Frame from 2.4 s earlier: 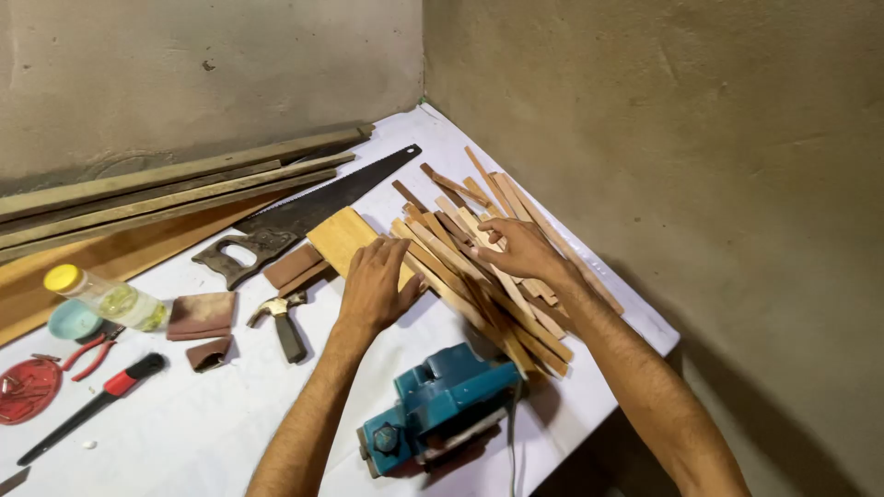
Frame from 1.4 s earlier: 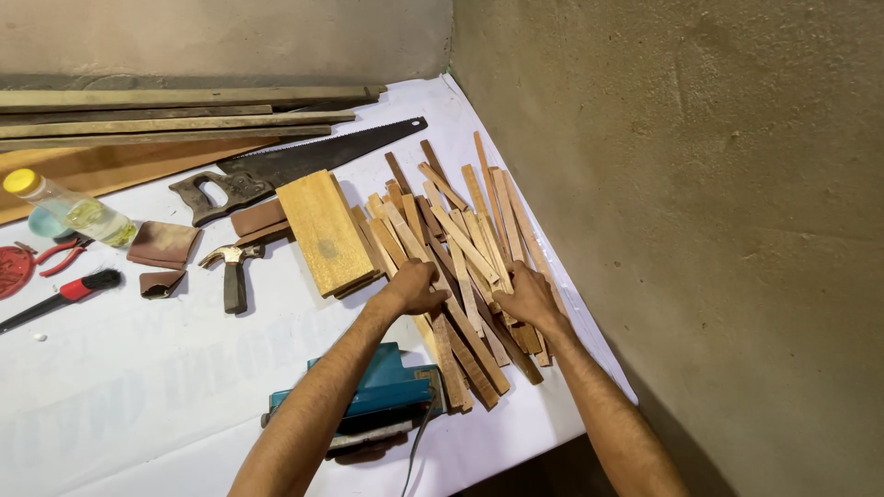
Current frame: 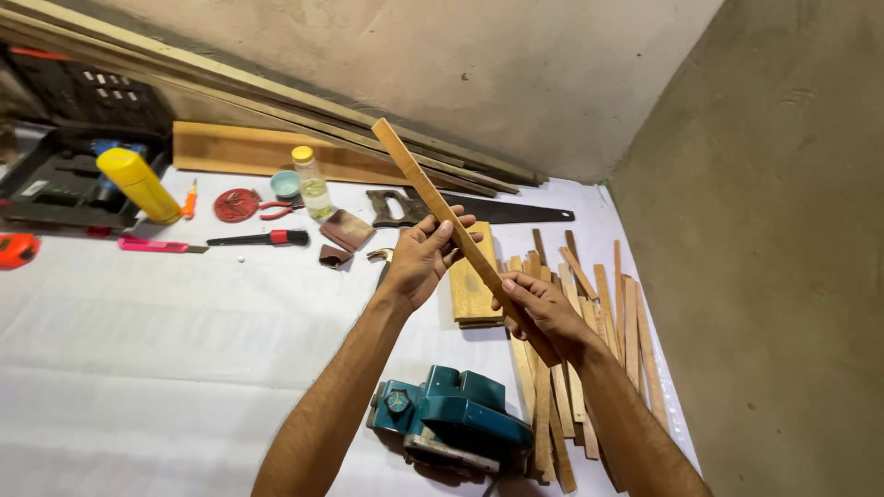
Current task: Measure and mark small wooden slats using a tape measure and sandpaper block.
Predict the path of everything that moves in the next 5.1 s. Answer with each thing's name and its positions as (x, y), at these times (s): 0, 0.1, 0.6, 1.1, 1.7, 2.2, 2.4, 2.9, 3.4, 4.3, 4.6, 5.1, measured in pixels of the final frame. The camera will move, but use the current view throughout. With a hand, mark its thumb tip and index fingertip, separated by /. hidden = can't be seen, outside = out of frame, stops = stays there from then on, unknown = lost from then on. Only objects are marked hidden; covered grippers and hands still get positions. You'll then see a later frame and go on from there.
light wooden slat with a pale mark: (467, 243) (449, 240) (457, 241) (523, 250) (558, 319) (562, 315) (562, 315) hidden hidden hidden hidden hidden
thin tan wooden slat: hidden hidden hidden hidden (523, 341) (526, 334) (523, 325) (543, 276) (503, 252) (433, 258) (414, 251) (353, 245)
left hand: (447, 221)/(460, 210) (429, 220)/(438, 206) (443, 230)/(448, 215) (509, 231)/(512, 219) (522, 311)/(512, 314) (525, 317)/(508, 327) (528, 303)/(517, 306) (540, 252)/(540, 245) (492, 240)/(503, 224) (417, 245)/(423, 237) (397, 239)/(401, 233) (334, 236)/(339, 236)
right hand: (509, 281)/(500, 293) (498, 285)/(487, 290) (495, 302)/(493, 285) (546, 292)/(541, 285) (558, 326)/(567, 317) (526, 317)/(532, 310) (530, 316)/(528, 305) (543, 286)/(537, 282) (503, 290)/(511, 265) (459, 299)/(456, 290) (437, 288)/(435, 283) (376, 270)/(376, 271)

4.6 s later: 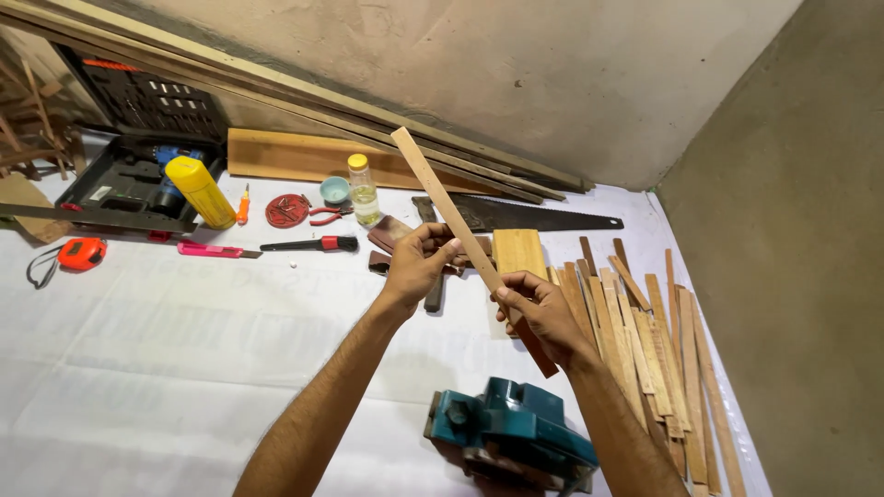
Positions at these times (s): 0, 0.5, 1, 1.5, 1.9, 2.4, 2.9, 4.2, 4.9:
thin tan wooden slat: (475, 253) (407, 247) (280, 250) (157, 296) (183, 327) (196, 318) (194, 312) (203, 308) (250, 305)
left hand: (457, 241)/(459, 233) (387, 238)/(391, 238) (268, 249)/(286, 255) (133, 296)/(157, 302) (128, 329)/(128, 314) (159, 316)/(161, 315) (157, 310)/(156, 307) (172, 313)/(172, 308) (238, 312)/(241, 304)
right hand: (501, 292)/(496, 286) (433, 274)/(431, 274) (334, 276)/(338, 272) (199, 323)/(208, 303) (225, 338)/(227, 324) (236, 322)/(246, 319) (250, 316)/(257, 310) (196, 353)/(217, 311) (330, 331)/(334, 314)

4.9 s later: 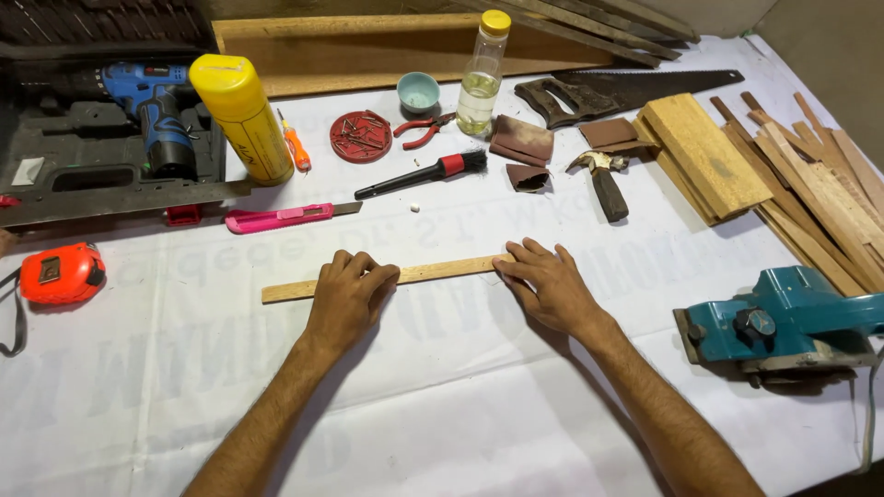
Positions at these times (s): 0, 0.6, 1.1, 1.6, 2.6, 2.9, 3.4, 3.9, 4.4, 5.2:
thin tan wooden slat: (403, 275) (378, 274) (300, 298) (314, 302) (327, 308) stops
orange tape measure: (61, 273) (61, 273) (61, 273) (61, 273) (42, 265) (62, 260) (137, 227) (393, 167) (458, 215) (360, 295)
left hand: (393, 286)/(395, 276) (363, 284)/(358, 274) (276, 312)/(272, 300) (289, 318)/(288, 305) (97, 281)/(58, 257) (111, 271)/(74, 234) (173, 240)/(125, 186) (394, 178)/(389, 133) (450, 211)/(448, 189) (181, 312)/(177, 318)
right hand: (507, 282)/(497, 263) (437, 283)/(430, 262) (357, 306)/(340, 296) (373, 305)/(355, 290) (185, 294)/(173, 266) (187, 286)/(177, 257) (208, 257)/(196, 184) (396, 201)/(399, 134) (444, 231)/(450, 159) (325, 307)/(329, 299)

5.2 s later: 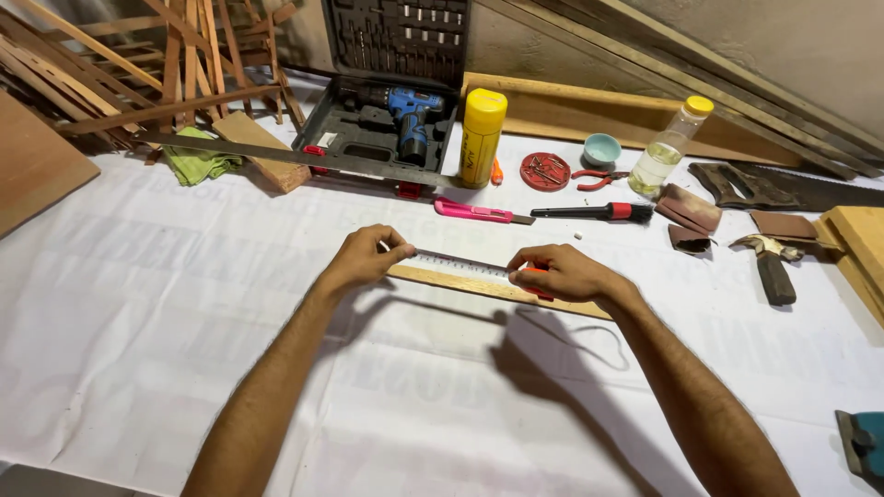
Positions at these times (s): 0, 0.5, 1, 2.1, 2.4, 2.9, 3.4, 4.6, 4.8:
orange tape measure: (541, 282) (533, 296) (532, 295) (645, 301) (698, 321) (689, 324) (690, 326) (373, 240) (373, 242)
left hand: (413, 249)/(405, 254) (397, 269)/(392, 269) (399, 265)/(396, 265) (496, 283)/(491, 278) (495, 277)/(491, 273) (489, 275)/(483, 278) (492, 273)/(485, 276) (358, 236)/(356, 233) (352, 234)/(357, 229)
right hand: (515, 279)/(513, 278) (516, 292)/(515, 299) (514, 295)/(515, 299) (621, 311)/(618, 299) (675, 314)/(664, 313) (668, 316)/(658, 316) (671, 319)/(661, 319) (361, 270)/(368, 228) (357, 267)/(367, 229)

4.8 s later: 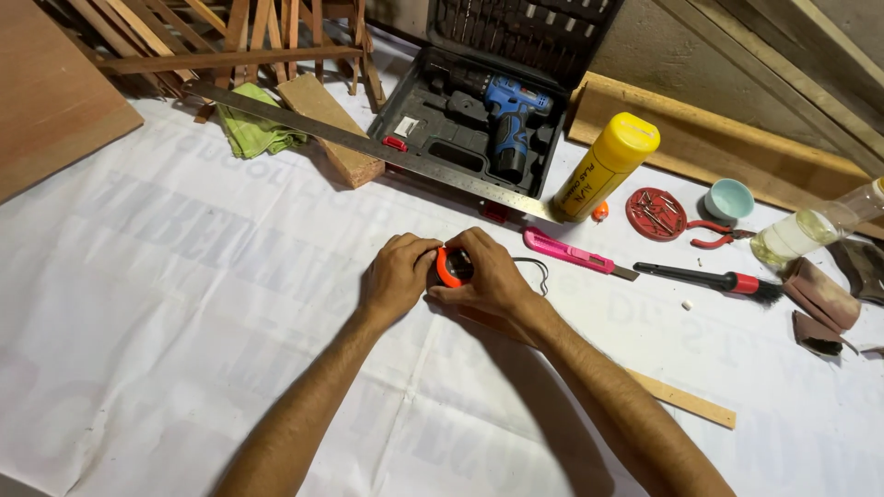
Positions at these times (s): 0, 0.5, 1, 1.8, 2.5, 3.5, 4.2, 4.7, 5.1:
thin tan wooden slat: (576, 353) (576, 353) (575, 349) (687, 395) (651, 365) (633, 368) (621, 339) stops
left hand: (432, 253)/(436, 246) (447, 243)/(450, 231) (589, 350)/(590, 325) (704, 407)/(704, 402) (669, 361)/(671, 331) (670, 355)/(667, 326) (834, 346)/(829, 323) outside/(877, 322) outside
right hand: (433, 294)/(450, 247) (486, 305)/(506, 241) (630, 372)/(646, 328) (728, 442)/(727, 409) (664, 383)/(683, 367) (679, 381)/(686, 352) outside outside outside

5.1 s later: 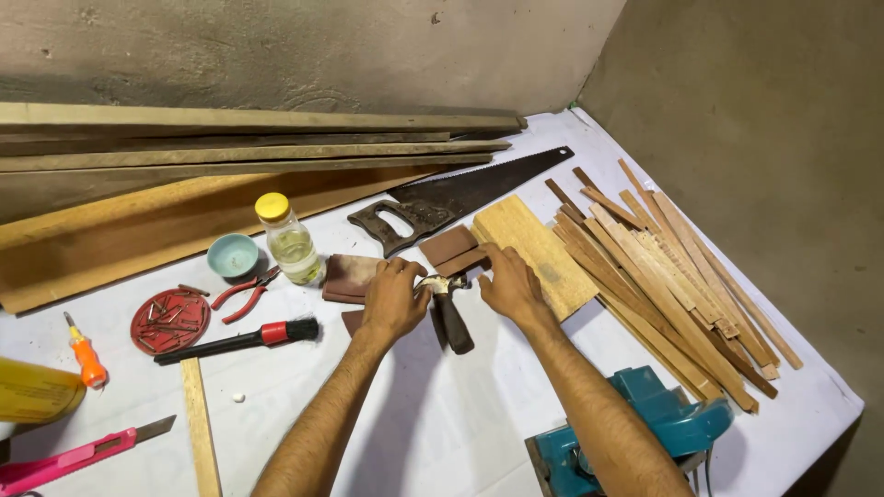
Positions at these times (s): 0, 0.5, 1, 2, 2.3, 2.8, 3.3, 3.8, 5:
brown sandpaper-wrapped block: (453, 250) (455, 265) (429, 293) (139, 472) (133, 491) (180, 472) (200, 475) (209, 441) outside
left hand: (428, 290)/(420, 275) (438, 289)/(422, 257) (409, 311)/(394, 288) (96, 478)/(54, 439) (108, 471)/(77, 451) (178, 439)/(165, 430) (189, 425)/(183, 431) (188, 449)/(175, 427) outside/(153, 473)
right hand: (482, 279)/(484, 248) (479, 272)/(477, 266) (455, 289)/(457, 303) (227, 447)/(241, 384) (201, 493)/(197, 447) outside/(204, 431) outside/(205, 419) (207, 484)/(228, 393) outside

